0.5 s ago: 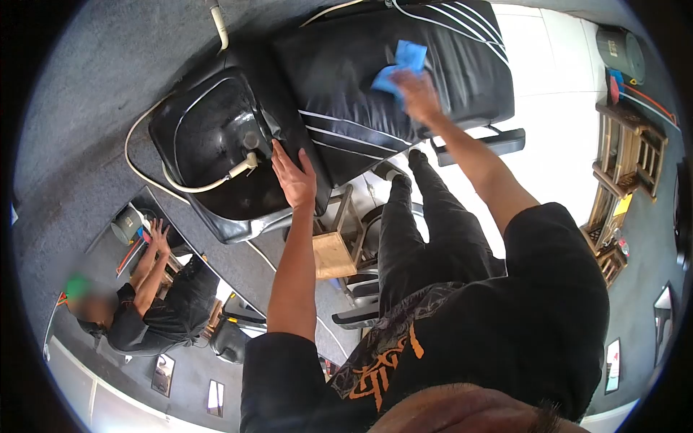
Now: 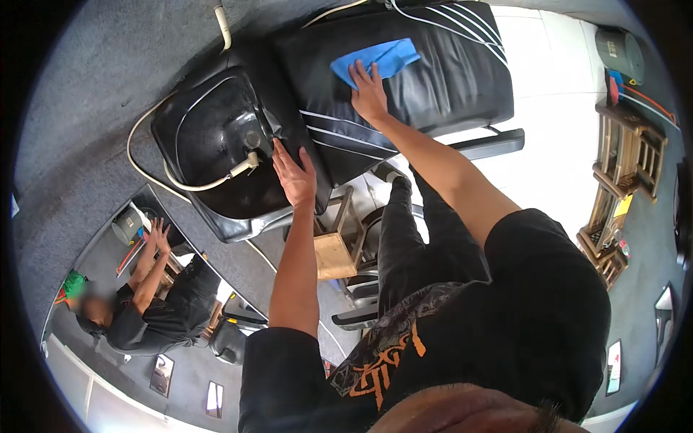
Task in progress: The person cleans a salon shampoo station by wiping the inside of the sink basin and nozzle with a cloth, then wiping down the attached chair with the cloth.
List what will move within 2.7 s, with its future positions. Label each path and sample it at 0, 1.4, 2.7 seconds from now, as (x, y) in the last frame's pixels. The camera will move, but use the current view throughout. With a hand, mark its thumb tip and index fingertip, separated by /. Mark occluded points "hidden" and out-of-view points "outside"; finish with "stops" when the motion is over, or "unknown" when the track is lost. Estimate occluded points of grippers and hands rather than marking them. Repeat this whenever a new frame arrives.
blue cleaning cloth: (376, 61) (526, 69) (473, 71)
right hand: (356, 87)/(351, 65) (527, 81)/(532, 70) (487, 78)/(489, 62)

